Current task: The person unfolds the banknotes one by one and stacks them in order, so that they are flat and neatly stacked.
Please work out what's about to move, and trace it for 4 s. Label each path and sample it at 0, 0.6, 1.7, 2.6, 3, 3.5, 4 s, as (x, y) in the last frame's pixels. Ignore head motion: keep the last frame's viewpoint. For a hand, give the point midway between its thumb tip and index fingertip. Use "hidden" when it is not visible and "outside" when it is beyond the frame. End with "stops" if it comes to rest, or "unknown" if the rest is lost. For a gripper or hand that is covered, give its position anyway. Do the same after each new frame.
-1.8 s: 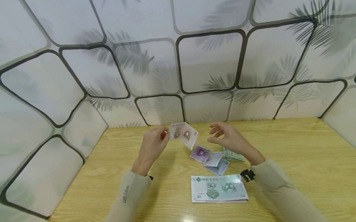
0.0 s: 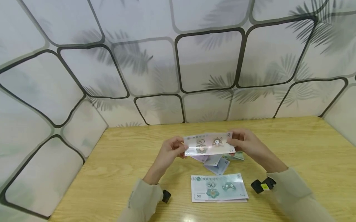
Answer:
pale pink 20 banknote: (209, 144) (214, 146) (216, 162) (218, 175) (219, 179) (219, 187) (220, 188)
left hand: (187, 146) (191, 149) (192, 160) (195, 167) (196, 173) (196, 180) (199, 191)
right hand: (224, 139) (228, 140) (235, 155) (239, 168) (239, 172) (238, 179) (237, 178)

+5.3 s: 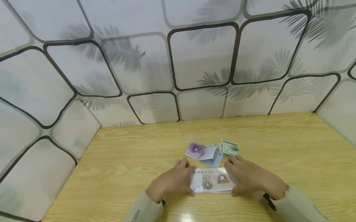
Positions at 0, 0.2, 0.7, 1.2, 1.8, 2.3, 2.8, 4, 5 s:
pale pink 20 banknote: (214, 180) (215, 174) (214, 169) (214, 174) (214, 181) stops
blue 10 banknote: (211, 156) (211, 156) (211, 156) (211, 156) (211, 156) (211, 156) (211, 156) (211, 148) (209, 138)
flat banknote stack with teal 50 note: (214, 191) (214, 185) (214, 179) (214, 184) (215, 193) stops
left hand: (196, 181) (196, 175) (196, 170) (195, 176) (196, 180) (188, 150) (197, 144) (202, 143) (189, 138)
right hand: (228, 182) (227, 176) (225, 171) (227, 177) (226, 182) (227, 150) (225, 144) (220, 147) (220, 143)

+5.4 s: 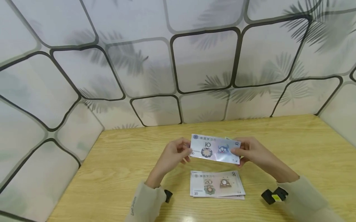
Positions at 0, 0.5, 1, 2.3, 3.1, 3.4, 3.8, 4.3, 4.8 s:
blue 10 banknote: (215, 149) (219, 158) (220, 160) (216, 165) (218, 176) (218, 182) (217, 184) stops
left hand: (192, 148) (195, 157) (196, 164) (193, 164) (197, 172) (198, 179) (202, 177) (199, 184) (200, 186)
right hand: (228, 148) (234, 157) (233, 158) (236, 163) (233, 168) (232, 172) (229, 173) (228, 187) (228, 188)

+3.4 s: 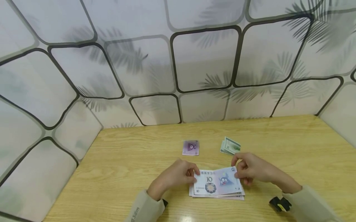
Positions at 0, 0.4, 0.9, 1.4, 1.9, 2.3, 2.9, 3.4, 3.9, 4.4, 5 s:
purple 5 banknote: (191, 147) (191, 147) (191, 147) (191, 147) (191, 147) (191, 147) (191, 147) (191, 147) (192, 145) (201, 139) (204, 132)
left hand: (197, 179) (201, 177) (198, 184) (199, 186) (198, 175) (186, 153) (182, 141) (187, 140) (190, 138) (189, 131) (185, 129)
right hand: (231, 172) (228, 174) (227, 188) (228, 188) (224, 179) (220, 154) (216, 142) (209, 139) (208, 141) (209, 136) (214, 131)

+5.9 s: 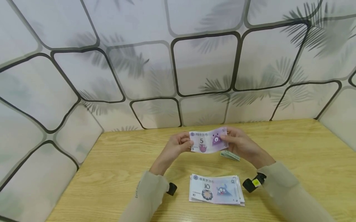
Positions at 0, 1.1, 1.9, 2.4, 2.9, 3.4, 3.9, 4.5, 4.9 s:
purple 5 banknote: (209, 141) (208, 144) (212, 151) (213, 160) (215, 171) (216, 183) (215, 188) stops
left hand: (194, 140) (189, 144) (190, 147) (191, 152) (195, 164) (196, 175) (196, 175) (202, 187) (202, 189)
right hand: (216, 136) (224, 143) (232, 151) (235, 158) (235, 169) (237, 179) (236, 179) (223, 190) (224, 191)

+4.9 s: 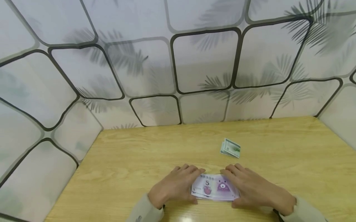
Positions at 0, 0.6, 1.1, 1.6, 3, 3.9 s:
purple 5 banknote: (215, 187) (213, 183) (212, 174) stops
small green banknote: (230, 148) (230, 148) (230, 148) (230, 148) (232, 149) (233, 131)
flat banknote stack with teal 50 note: (215, 199) (213, 195) (212, 185) stops
left hand: (201, 187) (201, 183) (198, 174) (200, 155) (225, 145) (214, 132)
right hand: (224, 188) (223, 183) (220, 175) (235, 153) (241, 149) (239, 139)

